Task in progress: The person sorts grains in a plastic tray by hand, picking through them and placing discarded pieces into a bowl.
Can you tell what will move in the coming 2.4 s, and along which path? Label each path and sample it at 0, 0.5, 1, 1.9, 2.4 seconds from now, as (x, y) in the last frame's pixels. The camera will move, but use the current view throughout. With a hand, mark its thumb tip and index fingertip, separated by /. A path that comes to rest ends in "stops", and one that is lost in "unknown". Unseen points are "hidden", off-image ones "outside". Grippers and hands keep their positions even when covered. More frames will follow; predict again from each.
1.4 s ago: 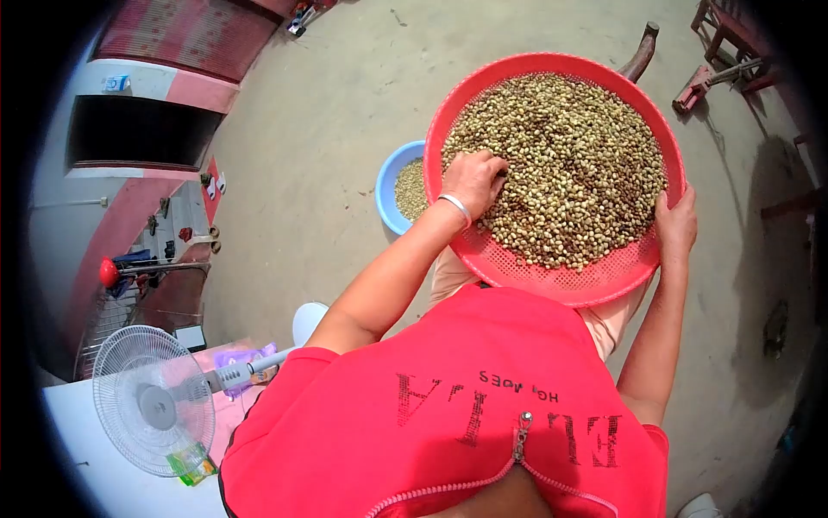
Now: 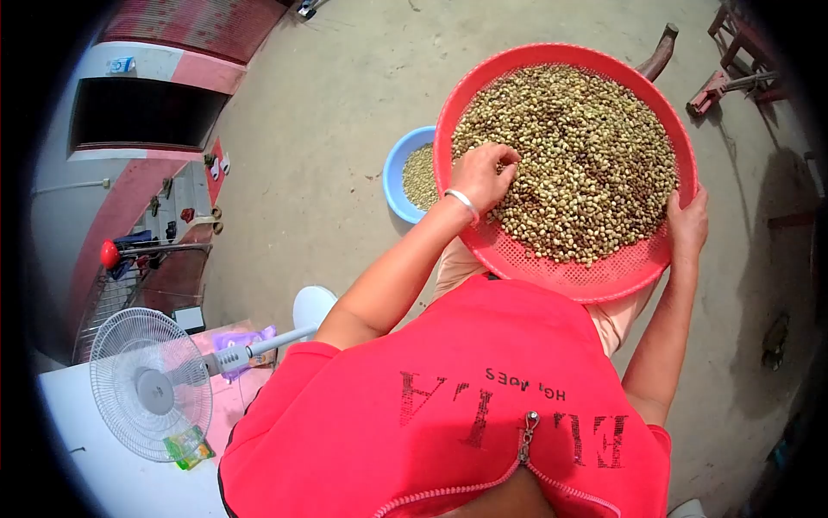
left hand: (515, 168)/(514, 160) (530, 162)/(526, 159) (446, 139)/(442, 131) (515, 159)/(509, 157) (416, 140)/(408, 132)

